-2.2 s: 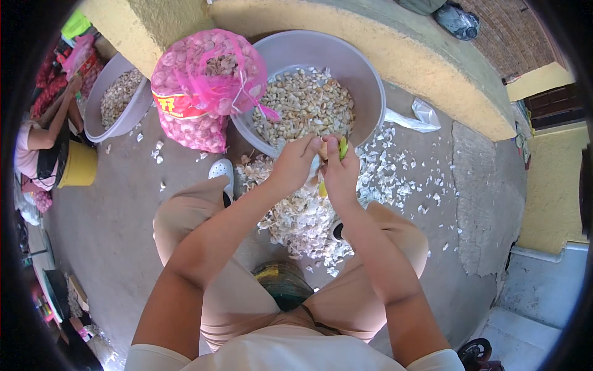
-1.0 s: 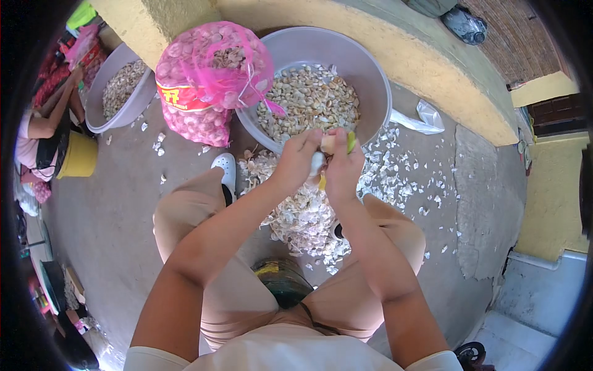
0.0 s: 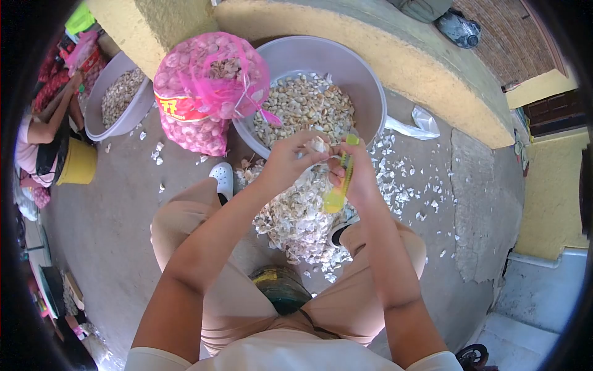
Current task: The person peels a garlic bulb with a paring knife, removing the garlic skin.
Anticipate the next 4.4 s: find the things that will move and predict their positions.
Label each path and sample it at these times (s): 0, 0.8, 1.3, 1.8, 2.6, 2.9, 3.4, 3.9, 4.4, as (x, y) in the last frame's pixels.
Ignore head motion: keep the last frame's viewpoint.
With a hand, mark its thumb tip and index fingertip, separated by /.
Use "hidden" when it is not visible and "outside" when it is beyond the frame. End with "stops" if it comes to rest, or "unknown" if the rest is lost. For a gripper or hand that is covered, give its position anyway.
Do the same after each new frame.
yellow-green knife: (342, 177) (343, 179) (329, 178) (321, 177) stops
white garlic bulb: (318, 147) (313, 153) (309, 162) (305, 166) (301, 173) (301, 168) stops
left hand: (326, 159)/(323, 141) (310, 162)/(314, 141) (306, 163)/(312, 151) (304, 161)/(304, 156) (298, 176)/(300, 167) (300, 168)/(301, 159) (296, 182)/(297, 169) (295, 187)/(292, 174) (300, 171)/(296, 165)
right hand: (345, 139)/(340, 141) (329, 153)/(325, 162) (299, 170)/(319, 179) (294, 171)/(316, 185) (291, 177)/(311, 187) (292, 171)/(309, 183) (292, 177)/(312, 185) (293, 178)/(318, 181) (297, 168)/(306, 184)

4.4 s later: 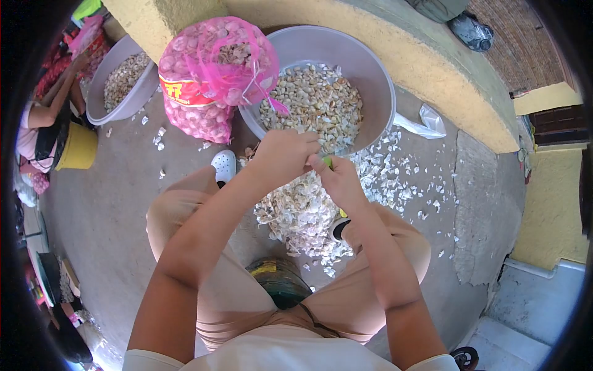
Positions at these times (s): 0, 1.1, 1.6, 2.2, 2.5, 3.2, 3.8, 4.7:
yellow-green knife: (330, 171) (358, 165) (334, 175) (333, 167) (335, 175) (336, 189) (353, 179) (344, 175)
white garlic bulb: (310, 160) (316, 149) (315, 161) (303, 154) (311, 161) (323, 165) (337, 155) (322, 156)
left hand: (311, 162)/(306, 156) (322, 156)/(316, 141) (315, 172)/(316, 150) (305, 131)/(308, 133) (310, 141)/(313, 144) (318, 141)/(312, 145) (300, 194)/(301, 175) (314, 153)/(323, 141)
right hand: (309, 159)/(316, 176) (330, 160)/(338, 155) (320, 150)/(315, 148) (311, 141)/(319, 137) (315, 155)/(321, 160) (334, 155)/(328, 161) (339, 153)/(341, 149) (317, 172)/(329, 149)

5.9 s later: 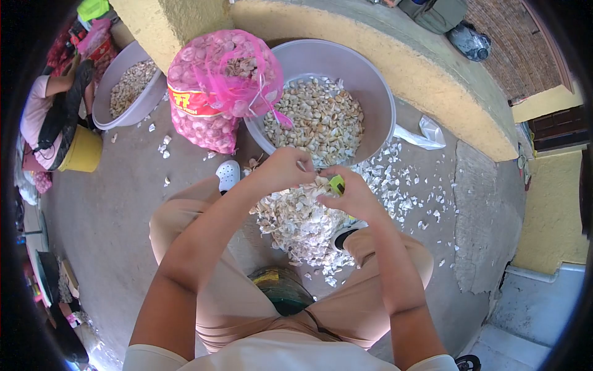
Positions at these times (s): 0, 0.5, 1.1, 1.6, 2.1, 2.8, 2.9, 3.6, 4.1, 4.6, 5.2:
yellow-green knife: (339, 189) (338, 190) (345, 187) (351, 186) (358, 192) (349, 186) (349, 184) (352, 185) (364, 186) (355, 187) (353, 186)
white garlic bulb: (317, 176) (318, 181) (325, 179) (324, 180) (336, 173) (333, 167) (333, 165) (339, 157) (351, 155) (335, 162) (329, 169)
left hand: (312, 177)/(307, 176) (313, 183)/(308, 181) (319, 179)/(320, 169) (295, 173)/(295, 167) (324, 168)/(326, 160) (321, 172)/(322, 164) (321, 170)/(322, 163) (320, 167)/(322, 157) (312, 181)/(312, 175) (321, 162)/(315, 156) (317, 165)/(312, 160)
right hand: (321, 200)/(326, 178) (321, 203)/(324, 183) (329, 198)/(332, 174) (328, 195)/(332, 170) (340, 175)/(340, 162) (324, 174)/(338, 162) (323, 172)/(339, 160) (346, 155)/(347, 155) (366, 151)/(357, 152) (336, 172)/(341, 157) (328, 181)/(337, 166)

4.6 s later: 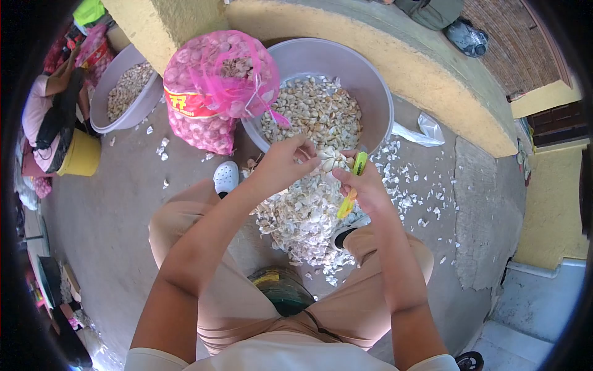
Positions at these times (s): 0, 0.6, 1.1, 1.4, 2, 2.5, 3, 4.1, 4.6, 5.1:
white garlic bulb: (333, 161) (326, 169) (335, 164) (336, 162) (328, 171) (326, 173) (323, 172) (319, 163) (321, 168) (327, 179)
left hand: (318, 162)/(312, 156) (314, 165)/(309, 159) (301, 179)/(299, 172) (314, 171)/(309, 168) (322, 164)/(312, 171) (316, 147)/(324, 164) (315, 147)/(322, 163) (314, 143)/(314, 150) (320, 146)/(324, 148) (288, 116)/(293, 114)
right hand: (333, 172)/(339, 156) (326, 180)/(334, 165) (338, 177)/(339, 155) (341, 174)/(344, 154) (326, 186)/(332, 162) (329, 187)/(333, 164) (326, 189)/(325, 158) (326, 179)/(330, 165) (330, 183)/(330, 171) (334, 184)/(335, 176)

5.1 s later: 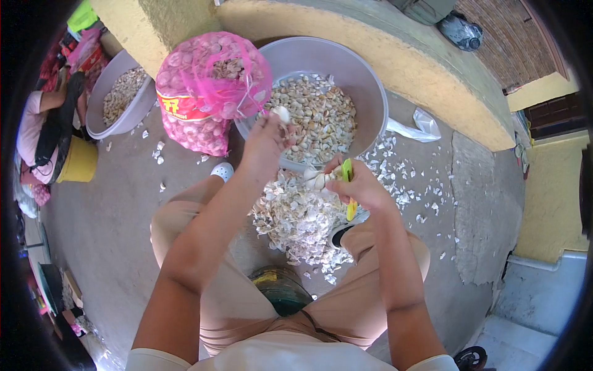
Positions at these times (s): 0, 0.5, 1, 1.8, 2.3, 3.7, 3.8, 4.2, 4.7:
yellow-green knife: (350, 188) (328, 187) (334, 168) (332, 167) (331, 168) (344, 162) (330, 166) (330, 165) (327, 169)
white garlic bulb: (318, 178) (304, 170) (301, 173) (287, 180) (287, 180) (283, 181) (284, 184) (292, 170) (288, 179)
left hand: (278, 115)/(283, 114) (295, 132)/(300, 132) (308, 136)/(311, 142) (310, 152)/(306, 144) (304, 147)/(307, 153) (304, 155)/(296, 153) (306, 162)/(301, 159) (314, 166)/(305, 160) (304, 136)/(306, 144)
right hand: (325, 183)/(327, 175) (309, 162)/(311, 165) (317, 144)/(318, 142) (314, 147)/(317, 142) (317, 146)/(318, 142) (324, 139)/(330, 132) (307, 151)/(312, 142) (308, 154)/(310, 154) (317, 143)/(316, 145)

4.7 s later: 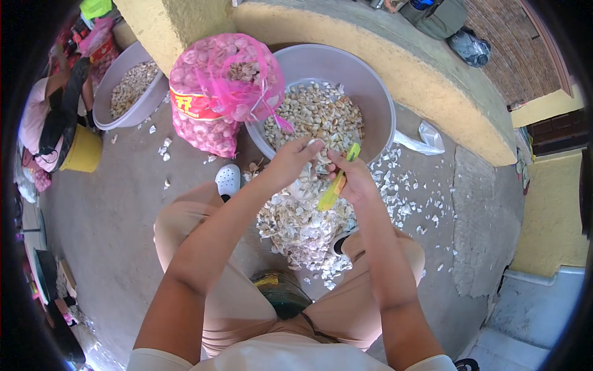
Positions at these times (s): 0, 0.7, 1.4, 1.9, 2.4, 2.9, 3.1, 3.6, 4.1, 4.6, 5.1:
yellow-green knife: (339, 177) (365, 161) (355, 169) (334, 180) (341, 179) (346, 178) (342, 176) (350, 174) (344, 178) (341, 184) (347, 182)
white garlic bulb: (302, 185) (299, 185) (303, 186) (313, 162) (331, 156) (333, 153) (330, 151) (337, 153) (333, 154) stops
left hand: (320, 144)/(321, 152) (315, 139)/(316, 160) (308, 139)/(323, 168) (299, 139)/(310, 145) (330, 160)/(326, 150) (325, 149)/(327, 143) (316, 138)/(322, 137) (327, 152)/(326, 150) (330, 162)/(320, 153) (331, 162)/(321, 155) (328, 152)/(327, 148)
right hand: (331, 152)/(330, 154) (362, 138)/(366, 133) (342, 147)/(342, 144) (314, 165)/(321, 156) (344, 147)/(334, 149) (348, 147)/(337, 147) (345, 144)/(337, 141) (345, 145)/(345, 136) (334, 153)/(334, 144) (340, 150)/(335, 153) (344, 149)/(337, 142)

